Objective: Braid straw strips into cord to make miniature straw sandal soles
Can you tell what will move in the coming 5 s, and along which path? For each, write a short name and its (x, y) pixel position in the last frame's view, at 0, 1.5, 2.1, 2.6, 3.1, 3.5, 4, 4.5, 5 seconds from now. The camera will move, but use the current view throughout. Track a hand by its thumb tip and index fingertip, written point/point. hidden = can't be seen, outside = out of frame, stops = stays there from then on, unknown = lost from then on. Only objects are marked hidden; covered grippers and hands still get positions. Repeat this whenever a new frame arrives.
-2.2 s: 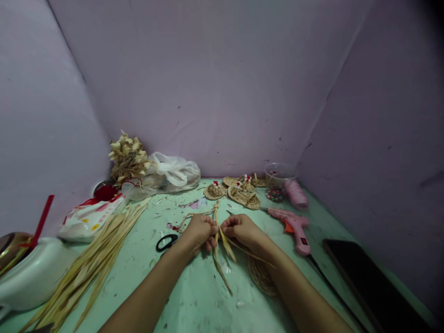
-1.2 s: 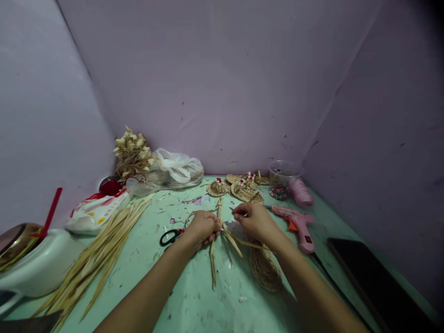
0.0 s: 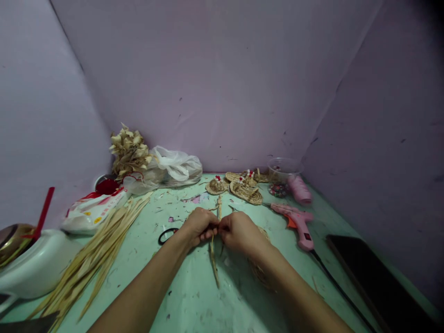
left hand: (217, 224)/(217, 228) (217, 230)/(218, 232) (224, 235)/(223, 239) (221, 232)/(221, 234) (222, 230)/(217, 234) (219, 231)/(218, 231) (214, 234)/(215, 238) (221, 236)/(220, 239) (221, 234)/(219, 238)
right hand: (223, 233)/(218, 238) (223, 228)/(224, 228) (226, 230)/(225, 226) (225, 233)/(224, 226) (225, 235)/(224, 238) (229, 219)/(227, 220) (220, 229)/(222, 233) (224, 234)/(220, 234) (223, 237)/(220, 237)

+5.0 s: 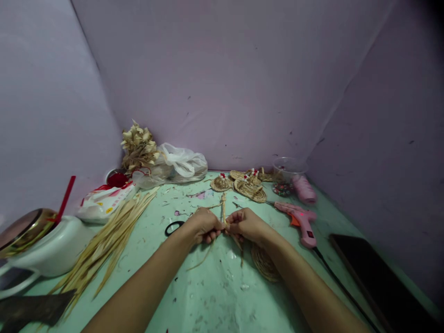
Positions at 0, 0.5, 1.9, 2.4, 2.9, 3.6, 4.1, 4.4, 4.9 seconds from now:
long straw strip: hidden hidden hidden (153, 229) (205, 216) (246, 255) (284, 278) (315, 296) (288, 267)
right hand: (227, 230)/(224, 230) (232, 233)/(230, 233) (175, 196)/(177, 197) (153, 193)/(158, 193) (183, 190)/(190, 194) (231, 232)/(228, 225) (228, 224)/(226, 230) (228, 227)/(227, 233) (225, 229)/(226, 233)

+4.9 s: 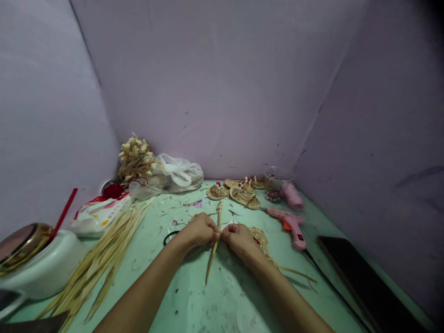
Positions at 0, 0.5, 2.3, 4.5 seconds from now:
long straw strip: (283, 269) (294, 272) (218, 286) (210, 302)
left hand: (215, 239)/(217, 242) (228, 258)/(230, 251) unknown

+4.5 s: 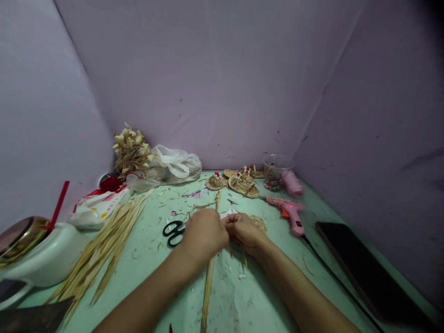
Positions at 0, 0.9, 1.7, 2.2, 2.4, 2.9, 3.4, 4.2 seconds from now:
braided straw cord: (217, 206) (220, 215) (222, 219) (223, 218) stops
long straw strip: (208, 287) (193, 289) (186, 289) (185, 289) (185, 289) (184, 288) (182, 287) (186, 284)
right hand: (222, 231)/(220, 229) (226, 233)/(225, 231) (231, 231)/(232, 234) (230, 230)/(235, 232) (229, 230)/(233, 232) (232, 228)/(232, 231) (222, 242)/(220, 242) (225, 231)/(226, 235)

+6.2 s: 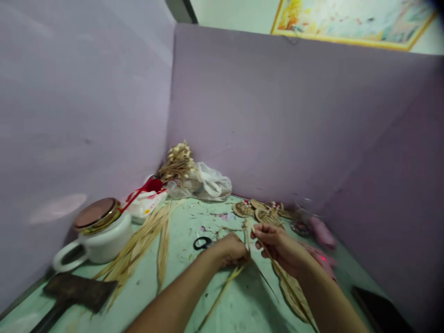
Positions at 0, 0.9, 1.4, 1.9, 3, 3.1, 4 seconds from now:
long straw strip: (221, 295) (222, 295) (220, 295) (212, 296) outside outside (295, 325)
long straw strip: (286, 282) (290, 305) (306, 328) outside outside outside outside
left hand: (251, 261)/(248, 259) (252, 257)/(251, 260) (253, 259)/(250, 261) (251, 261)/(250, 264) (252, 252)/(251, 246) (253, 255)/(253, 250) (253, 260)/(253, 263)
right hand: (252, 233)/(253, 233) (264, 274)/(254, 270) (254, 261)/(254, 269) stops

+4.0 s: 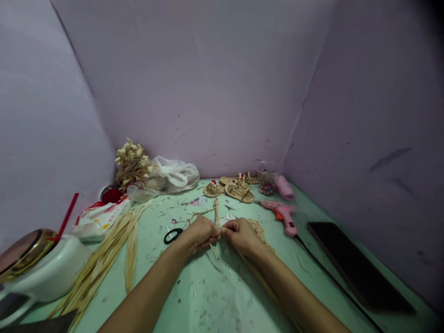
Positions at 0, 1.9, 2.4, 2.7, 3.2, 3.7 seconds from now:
long straw strip: (258, 276) (211, 286) (212, 291) (208, 325) (211, 291) (212, 284)
long straw strip: (269, 291) (269, 294) (256, 296) (264, 295) (269, 292) (271, 288)
right hand: (223, 233)/(223, 240) (223, 237)/(224, 237) (225, 237)/(226, 236) (225, 237)/(226, 236) (227, 239)/(226, 230) (228, 235)/(227, 228)

